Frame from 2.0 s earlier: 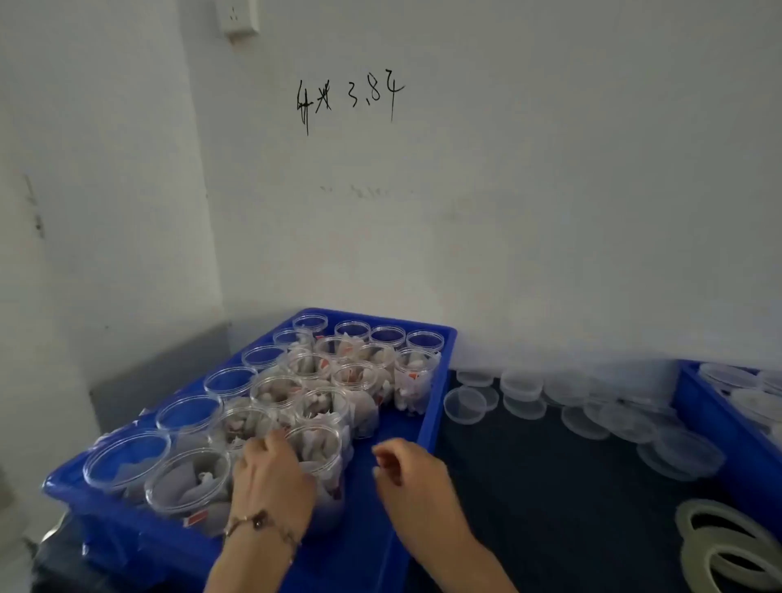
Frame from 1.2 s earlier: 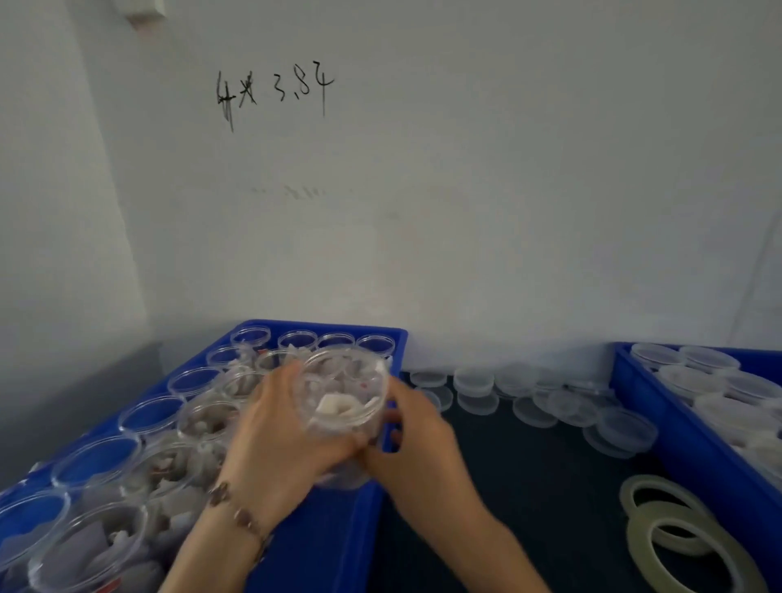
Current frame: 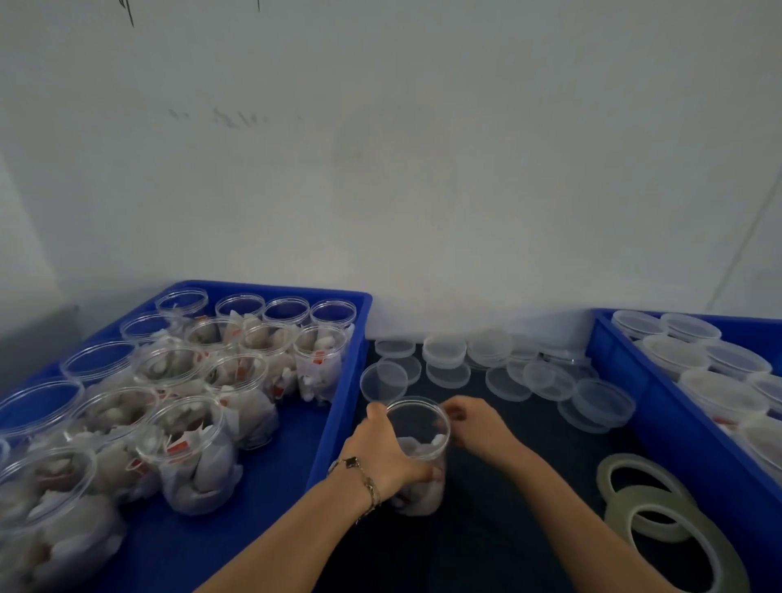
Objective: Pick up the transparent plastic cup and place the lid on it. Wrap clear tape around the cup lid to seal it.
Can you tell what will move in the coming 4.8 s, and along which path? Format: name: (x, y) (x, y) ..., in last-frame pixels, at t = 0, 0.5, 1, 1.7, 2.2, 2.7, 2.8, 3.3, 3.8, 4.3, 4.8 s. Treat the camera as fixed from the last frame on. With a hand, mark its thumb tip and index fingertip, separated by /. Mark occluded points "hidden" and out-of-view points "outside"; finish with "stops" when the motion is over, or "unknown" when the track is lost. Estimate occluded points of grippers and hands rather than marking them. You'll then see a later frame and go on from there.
clear plastic cup of tea bags: (418, 459) (410, 448) (413, 450) (428, 486) (432, 502) (428, 514) (427, 509) (425, 521) (465, 517) (464, 511) (455, 542)
translucent round plastic lid: (384, 381) (384, 380) (419, 381) (440, 428) (454, 440) (457, 433) (453, 429) (434, 448) (464, 443) (459, 447) (440, 458)
thick yellowish roll of clear tape: (674, 548) (674, 548) (674, 548) (674, 548) (674, 548) (674, 548) (674, 548) (674, 548) (683, 552) (592, 535) (540, 515)
left hand: (444, 470)/(397, 413) (438, 449)/(390, 408) (443, 456)/(395, 404) (466, 477)/(453, 429) (460, 493)/(452, 416) (455, 475)/(464, 430) (468, 479)/(466, 428) (477, 494)/(460, 419) (506, 505)/(470, 432) (499, 507)/(460, 439) (484, 468)/(498, 452)
right hand: (438, 425)/(433, 420) (398, 387)/(406, 402) (447, 379)/(453, 387) (422, 447)/(414, 403) (445, 463)/(411, 405) (446, 453)/(412, 400) (429, 450)/(407, 400) (423, 442)/(408, 395) (588, 534)/(638, 499) (589, 495)/(568, 520) (535, 515)/(507, 491)

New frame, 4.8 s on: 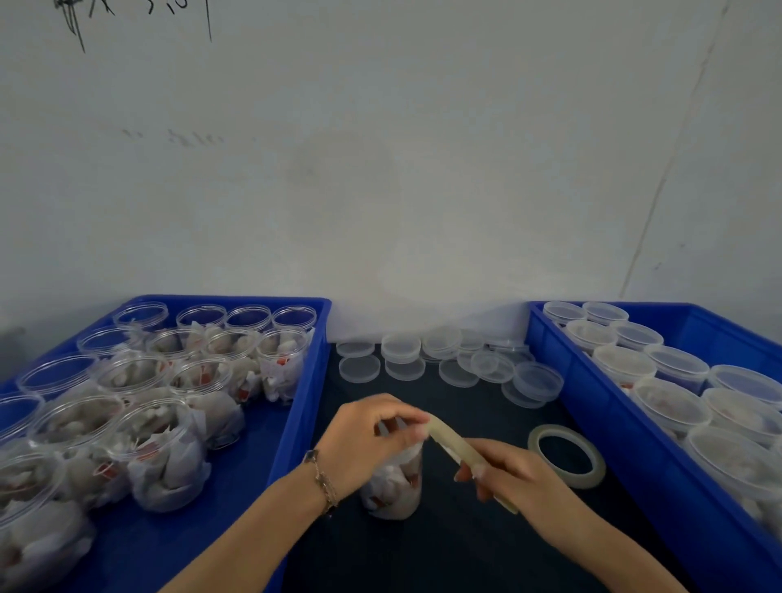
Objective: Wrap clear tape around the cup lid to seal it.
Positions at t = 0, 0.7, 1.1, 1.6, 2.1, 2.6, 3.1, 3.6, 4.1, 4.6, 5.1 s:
clear plastic cup of tea bags: (395, 477) (395, 477) (395, 477) (395, 477) (395, 477) (395, 477) (395, 477) (395, 477) (395, 477) (395, 477) (393, 461)
thick yellowish roll of clear tape: (467, 457) (449, 452) (455, 461) (489, 507) (492, 516) (502, 503) (497, 447) (489, 443) (486, 440) (483, 445) (477, 447)
left hand: (424, 428)/(435, 414) (432, 432)/(428, 435) (423, 433)/(422, 452) (427, 462)/(420, 470) (414, 486)/(426, 483) (401, 502)/(384, 519) (380, 463)/(367, 474) (374, 450)/(364, 460) (378, 446)/(366, 446) (369, 442)/(344, 389) (410, 472)/(358, 378)
right hand: (467, 463)/(443, 445) (452, 476)/(432, 445) (439, 470)/(435, 408) (446, 523)/(428, 456) (444, 508)/(430, 473) (445, 543)/(452, 525) (424, 460)/(443, 463) (416, 454)/(427, 443) (418, 452)/(417, 414) (414, 453)/(415, 413) (404, 466)/(408, 412)

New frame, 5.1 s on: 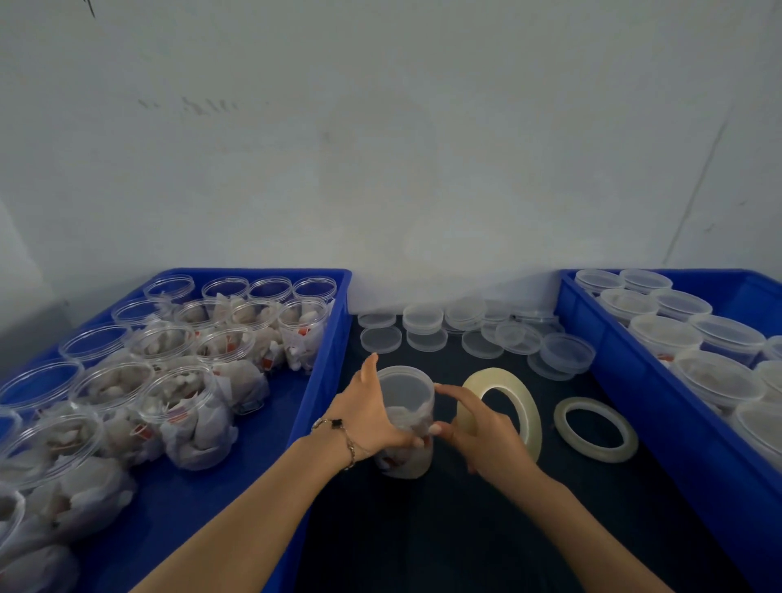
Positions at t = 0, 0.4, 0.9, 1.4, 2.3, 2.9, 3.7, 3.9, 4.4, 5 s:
clear plastic cup of tea bags: (406, 428) (399, 420) (400, 426) (413, 432) (384, 418) (411, 429) (381, 395) (377, 395) (399, 403) (418, 407)
translucent round plastic lid: (403, 389) (408, 363) (415, 358) (427, 370) (401, 347) (415, 353) (384, 333) (383, 331) (401, 333) (421, 335)
thick yellowish roll of clear tape: (499, 417) (515, 380) (481, 350) (471, 349) (463, 348) (446, 345) (449, 340) (477, 334) (463, 335) (454, 328)
left hand: (429, 440)/(376, 347) (415, 405)/(395, 360) (416, 398)/(410, 370) (423, 412)/(420, 365) (396, 376)/(413, 374) (419, 380)/(428, 370) (400, 369)/(394, 363) (389, 362)/(382, 354) (392, 380)/(403, 360) (402, 362)/(408, 359)
right hand: (423, 434)/(427, 382) (454, 396)/(458, 331) (462, 365)/(448, 316) (455, 362)/(445, 314) (471, 358)/(452, 319) (434, 353)/(445, 304) (427, 375)/(442, 301) (448, 362)/(451, 316) (477, 348)/(463, 329) (465, 337)/(463, 334)

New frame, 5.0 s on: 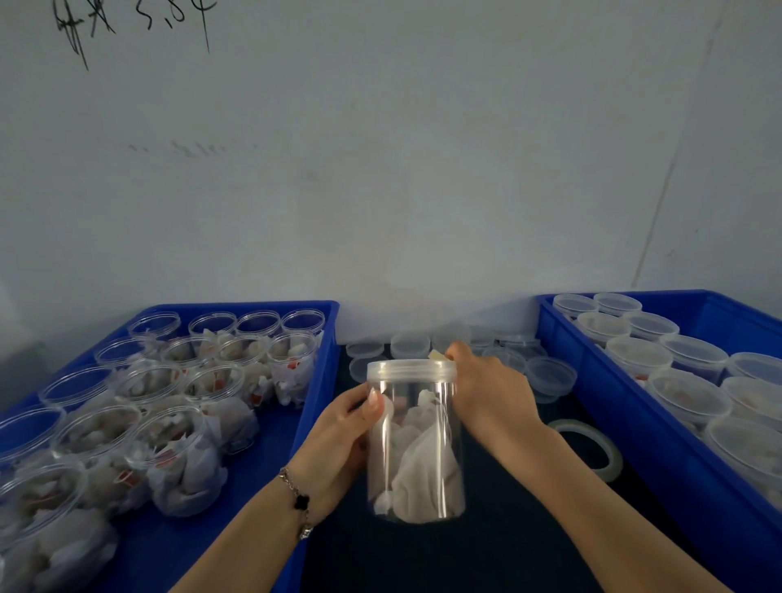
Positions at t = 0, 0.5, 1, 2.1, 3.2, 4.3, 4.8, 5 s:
clear plastic cup of tea bags: (414, 443) (387, 446) (382, 446) (397, 440) (382, 454) (371, 445) (370, 455) (368, 455)
translucent round plastic lid: (412, 369) (382, 379) (385, 372) (399, 377) (379, 380) (365, 371) (369, 382) (369, 383)
thick yellowish roll of clear tape: (442, 358) (429, 364) (448, 371) (444, 369) (427, 363) (438, 362) (461, 409) (453, 384)
left hand: (395, 396)/(399, 391) (419, 425)/(393, 390) (395, 409)/(394, 394) (408, 409)/(403, 386) (394, 413)/(373, 378) (382, 411)/(378, 372) (387, 417)/(360, 363) (390, 418)/(359, 363)
right hand: (453, 367)/(451, 364) (428, 386)/(430, 377) (461, 370)/(450, 356) (445, 390)/(445, 364) (431, 361)/(406, 309) (429, 364)/(414, 383) (419, 375)/(415, 383) (419, 384)/(417, 391)

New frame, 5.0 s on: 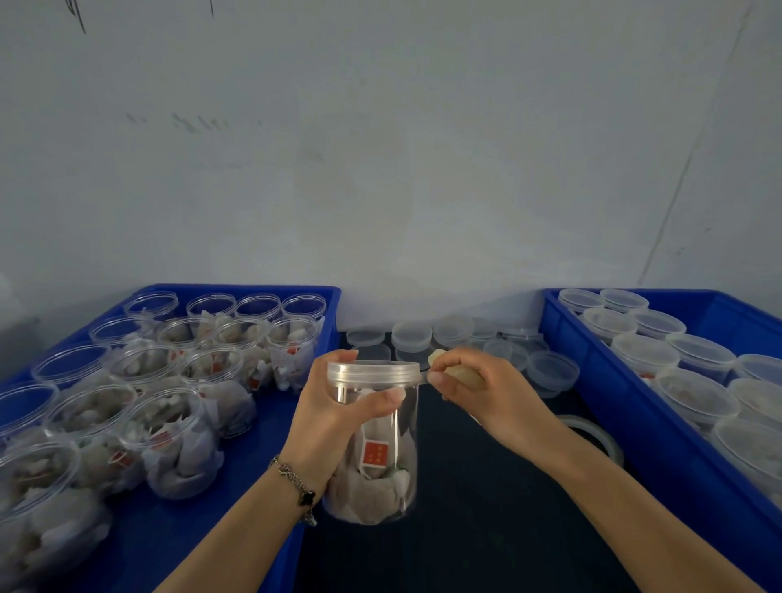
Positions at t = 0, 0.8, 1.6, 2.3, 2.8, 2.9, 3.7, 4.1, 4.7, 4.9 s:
clear plastic cup of tea bags: (371, 445) (368, 445) (373, 452) (373, 437) (374, 480) (372, 487) (370, 498) (369, 499) (368, 488) (363, 483)
translucent round plastic lid: (374, 372) (369, 375) (379, 386) (363, 375) (385, 421) (387, 430) (386, 449) (384, 450) (384, 445) (379, 440)
thick yellowish roll of clear tape: (461, 375) (431, 365) (422, 374) (436, 406) (479, 443) (474, 448) (485, 488) (501, 494) stops
left hand: (396, 408)/(363, 351) (402, 414)/(354, 355) (415, 427)/(365, 368) (405, 407)/(351, 370) (408, 460)/(371, 400) (404, 474)/(382, 383) (400, 495)/(391, 415) (400, 491)/(388, 424) (402, 476)/(384, 421) (399, 472)/(382, 415)
right hand: (426, 375)/(423, 381) (412, 375)/(416, 388) (425, 394)/(421, 412) (420, 366)/(411, 386) (442, 455)/(428, 419) (443, 468)/(424, 417) (409, 477)/(406, 477) (408, 460)/(413, 469) (409, 454)/(425, 469) (403, 443)/(417, 460)

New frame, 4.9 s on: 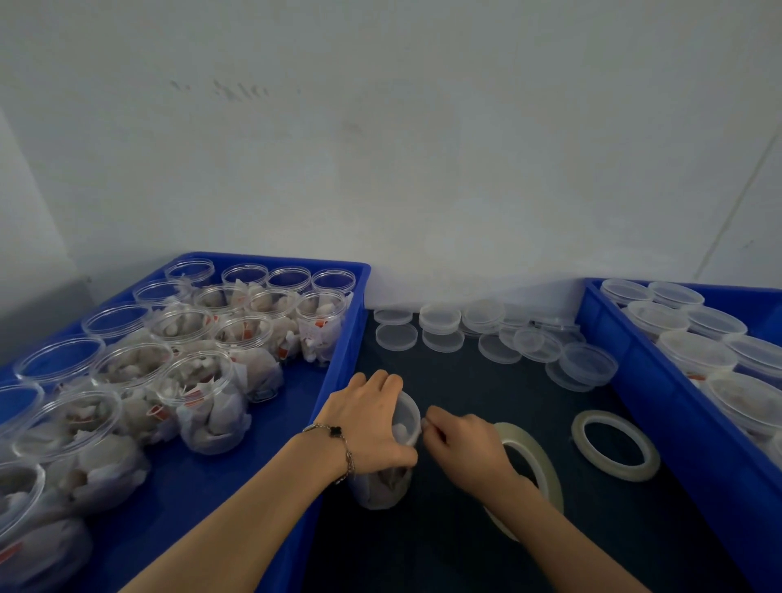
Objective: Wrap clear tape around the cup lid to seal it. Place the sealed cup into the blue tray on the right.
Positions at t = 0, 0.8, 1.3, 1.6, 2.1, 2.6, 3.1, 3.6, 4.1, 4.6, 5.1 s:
clear plastic cup of tea bags: (384, 459) (387, 471) (380, 467) (403, 472) (481, 460) (744, 453) outside (746, 286) (724, 300) (727, 299) hidden
translucent round plastic lid: (402, 418) (405, 432) (393, 419) (400, 414) (493, 403) outside outside (756, 262) (725, 292) (729, 291) hidden
thick yellowish roll of clear tape: (522, 479) (517, 432) (512, 427) stops
left hand: (420, 452)/(406, 394) (425, 479)/(417, 412) (419, 465)/(409, 398) (423, 462)/(416, 395) (478, 471)/(473, 363) (720, 461)/(707, 317) outside (721, 279)/(751, 246) (709, 303)/(696, 301) (500, 349)/(501, 334) (212, 379)/(200, 399)
right hand: (425, 423)/(440, 442) (452, 411)/(465, 367) (456, 393)/(490, 361) (411, 442)/(413, 404) (461, 433)/(459, 385) (670, 402)/(671, 341) outside (727, 277)/(762, 241) (717, 296)/(722, 291) (521, 328)/(513, 328) (287, 379)/(279, 384)

